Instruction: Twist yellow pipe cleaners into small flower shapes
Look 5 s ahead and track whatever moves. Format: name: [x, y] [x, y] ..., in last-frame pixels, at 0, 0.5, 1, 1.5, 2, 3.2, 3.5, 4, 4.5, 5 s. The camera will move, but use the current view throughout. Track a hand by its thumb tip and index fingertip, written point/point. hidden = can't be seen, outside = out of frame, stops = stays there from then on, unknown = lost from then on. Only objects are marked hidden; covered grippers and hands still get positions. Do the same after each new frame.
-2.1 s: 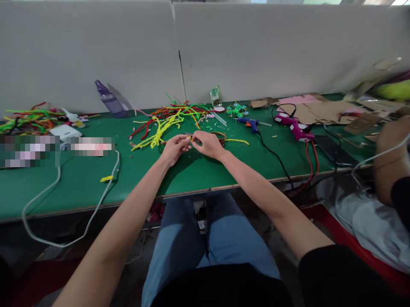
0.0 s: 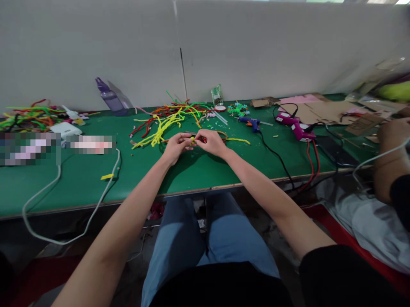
small twisted yellow pipe cleaner flower: [193, 139] [193, 144] [193, 143] [194, 143] [193, 143] [194, 144] [193, 140] [195, 146] [192, 150] [193, 149]
left hand: [193, 141]/[191, 137] [194, 142]/[195, 138] [194, 141]/[188, 139] [192, 142]/[186, 139] [192, 142]/[186, 140] [193, 141]/[188, 141] [194, 140]/[195, 140] [196, 147]/[194, 150] stops

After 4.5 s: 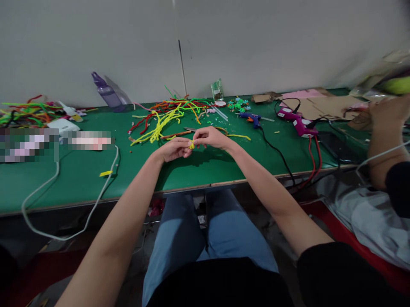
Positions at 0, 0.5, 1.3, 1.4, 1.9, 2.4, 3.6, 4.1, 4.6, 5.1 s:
small twisted yellow pipe cleaner flower: [192, 147] [192, 146] [193, 137] [193, 137] [192, 139] [192, 136] [194, 138] [193, 133] [193, 139] [193, 143]
left hand: [193, 146]/[193, 148] [193, 146]/[193, 148] [195, 141]/[193, 143] [195, 142]/[192, 144] [194, 139]/[192, 144] [195, 140]/[194, 141] [196, 141]/[191, 142] [195, 138]/[191, 139] [194, 136]/[192, 140] [196, 139]/[192, 144]
right hand: [193, 144]/[195, 144] [192, 142]/[193, 141] [196, 135]/[192, 134] [197, 135]/[190, 133] [194, 140]/[194, 138] [196, 135]/[192, 133] [193, 142]/[195, 143] [193, 138]/[196, 141] [197, 138]/[196, 141] [197, 138]/[195, 141]

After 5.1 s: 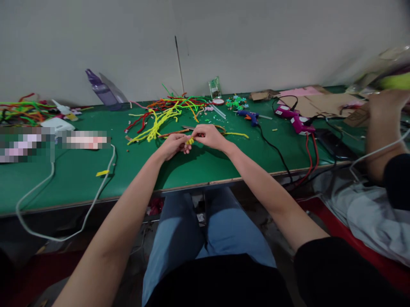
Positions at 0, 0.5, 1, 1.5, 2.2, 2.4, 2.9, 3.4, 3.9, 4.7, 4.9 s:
left hand: [193, 137]/[190, 143] [192, 135]/[191, 140] [193, 138]/[190, 140] [191, 136]/[190, 139] [188, 129]/[190, 137] [191, 135]/[191, 138] stops
right hand: [194, 137]/[193, 140] [194, 135]/[193, 137] [192, 132]/[192, 134] [192, 135]/[191, 137] [196, 134]/[192, 136] [196, 133]/[192, 135] [196, 136]/[193, 138] [196, 136]/[192, 137] [194, 134]/[192, 135] [191, 129]/[195, 135] [191, 132]/[193, 134]

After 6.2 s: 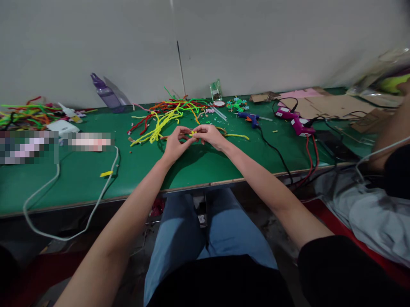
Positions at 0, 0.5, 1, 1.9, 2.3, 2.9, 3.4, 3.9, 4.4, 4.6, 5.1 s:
left hand: [195, 139]/[191, 132] [195, 141]/[195, 136] [194, 138]/[190, 134] [193, 139]/[186, 132] [192, 138]/[187, 132] [194, 138]/[191, 137] [195, 142]/[193, 141] [195, 142]/[192, 141] [193, 138]/[191, 138] [192, 137]/[189, 137] [192, 139]/[187, 135]

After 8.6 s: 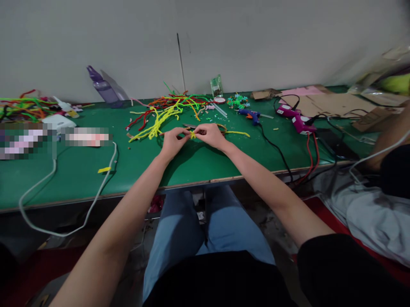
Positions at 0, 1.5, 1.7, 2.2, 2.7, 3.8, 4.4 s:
left hand: [190, 136]/[190, 135] [192, 135]/[191, 133] [194, 137]/[191, 132] [192, 136]/[193, 128] stops

